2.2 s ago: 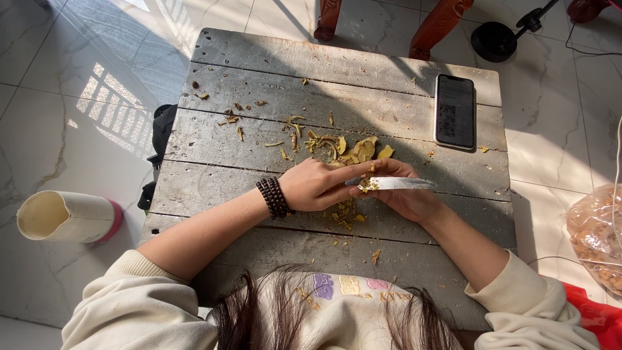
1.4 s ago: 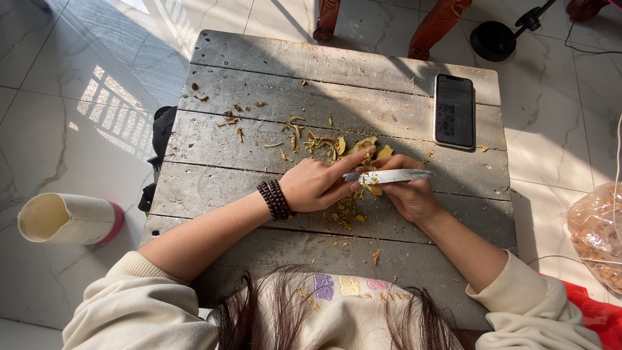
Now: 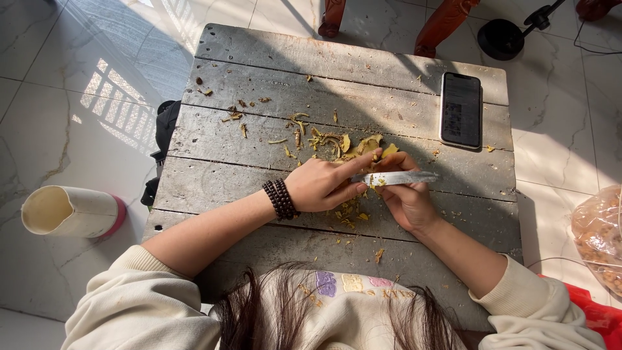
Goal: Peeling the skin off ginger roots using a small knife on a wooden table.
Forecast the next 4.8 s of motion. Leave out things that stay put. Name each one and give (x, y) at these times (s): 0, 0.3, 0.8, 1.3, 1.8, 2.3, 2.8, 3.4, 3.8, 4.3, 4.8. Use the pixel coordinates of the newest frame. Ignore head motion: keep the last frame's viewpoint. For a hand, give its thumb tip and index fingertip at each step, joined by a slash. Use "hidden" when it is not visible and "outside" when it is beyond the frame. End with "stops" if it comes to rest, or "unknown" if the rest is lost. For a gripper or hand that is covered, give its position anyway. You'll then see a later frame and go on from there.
small steel knife: (384, 179) (386, 177) (385, 175) (385, 178) (387, 174) (388, 172) (388, 171) (387, 174) (387, 172) (386, 166) (387, 173)

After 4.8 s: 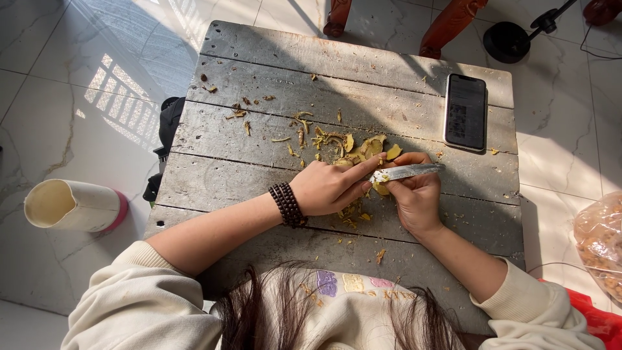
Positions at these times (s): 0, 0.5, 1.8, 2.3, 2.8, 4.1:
small steel knife: (391, 174) (391, 170) (383, 152) (386, 158) (386, 158) (389, 166)
left hand: (366, 184)/(383, 153) (365, 181)/(384, 155) (362, 166)/(371, 135) (364, 177)/(377, 144) (362, 176)/(376, 144) (365, 182)/(381, 144)
right hand: (382, 178)/(400, 163) (383, 177)/(406, 155) (388, 166)/(390, 158) (391, 166)/(390, 153) (391, 166)/(389, 152) (386, 173)/(387, 156)

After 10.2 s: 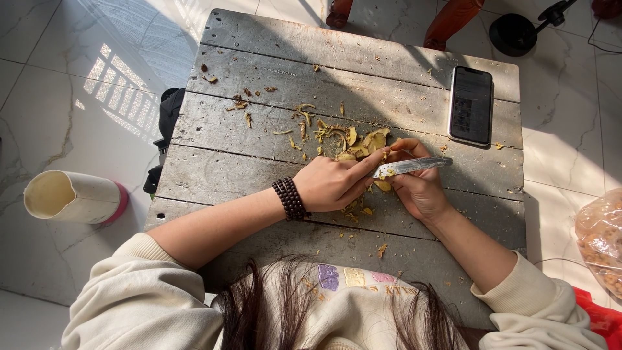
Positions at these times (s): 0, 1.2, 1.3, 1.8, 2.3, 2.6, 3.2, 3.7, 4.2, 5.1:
left hand: (366, 179)/(387, 146) (369, 177)/(389, 146) (369, 178)/(389, 147) (368, 181)/(390, 154) (368, 184)/(390, 159) (366, 182)/(388, 161) (367, 182)/(390, 159) (366, 184)/(390, 161) (367, 176)/(389, 157) (368, 182)/(390, 163)
right hand: (386, 174)/(398, 149) (393, 170)/(392, 156) (394, 170)/(391, 155) (394, 175)/(386, 152) (400, 178)/(384, 152) (395, 176)/(386, 153) (398, 178)/(387, 152) (399, 177)/(387, 153) (391, 177)/(386, 153) (391, 179)/(384, 148)

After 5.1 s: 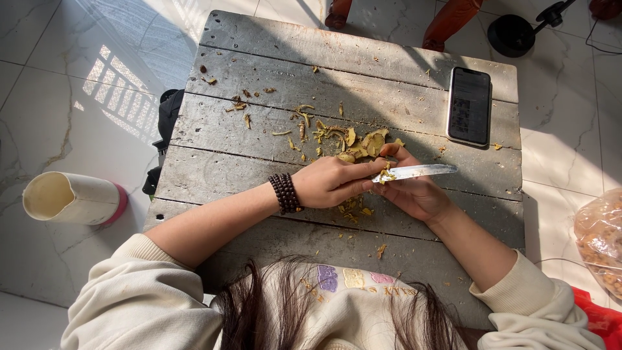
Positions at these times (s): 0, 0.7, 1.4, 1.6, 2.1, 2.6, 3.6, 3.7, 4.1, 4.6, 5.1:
small steel knife: (396, 174) (394, 182) (392, 162) (393, 178) (393, 181) (394, 179) (395, 177) (394, 166) (396, 180) (396, 177) (394, 150)
left hand: (367, 182)/(388, 163) (368, 188)/(392, 164) (364, 172)/(385, 154) (369, 183)/(391, 157) (370, 188)/(395, 165) (368, 186)/(392, 162) (367, 184)/(391, 167) (364, 178)/(386, 159) (368, 187)/(391, 159) (369, 187)/(392, 165) (360, 167)/(382, 149)
right hand: (390, 179)/(382, 149) (400, 180)/(383, 150) (389, 176)/(384, 148) (396, 175)/(384, 146) (401, 179)/(382, 147) (402, 177)/(383, 149) (406, 176)/(385, 150) (397, 177)/(385, 151) (407, 174)/(390, 151) (407, 175)/(389, 154) (392, 174)/(387, 150)

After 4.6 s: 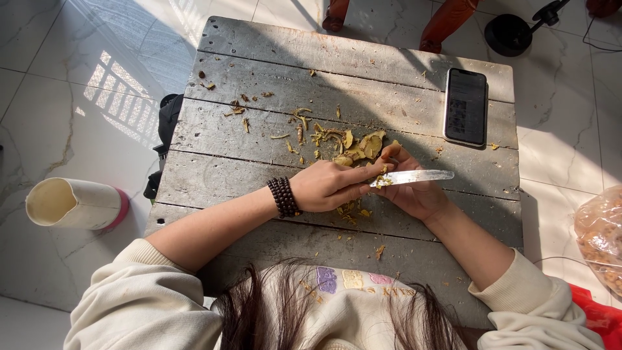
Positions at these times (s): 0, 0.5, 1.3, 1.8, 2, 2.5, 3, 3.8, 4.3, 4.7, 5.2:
small steel knife: (393, 178) (390, 152) (392, 181) (392, 168) (390, 162) (393, 175) (392, 180) (392, 173) (391, 168) (392, 170) (394, 173)
left hand: (366, 189)/(389, 166) (357, 169)/(378, 150) (366, 188)/(391, 165) (365, 180)/(387, 157) (362, 174)/(382, 148) (366, 185)/(389, 159) (366, 185)/(389, 159) (365, 183)/(388, 159) (366, 180)/(387, 149) (364, 182)/(377, 162) (366, 185)/(376, 167)
right hand: (404, 176)/(386, 156) (389, 175)/(384, 151) (401, 177)/(381, 148) (391, 178)/(382, 148) (385, 176)/(384, 148) (390, 176)/(384, 147) stops

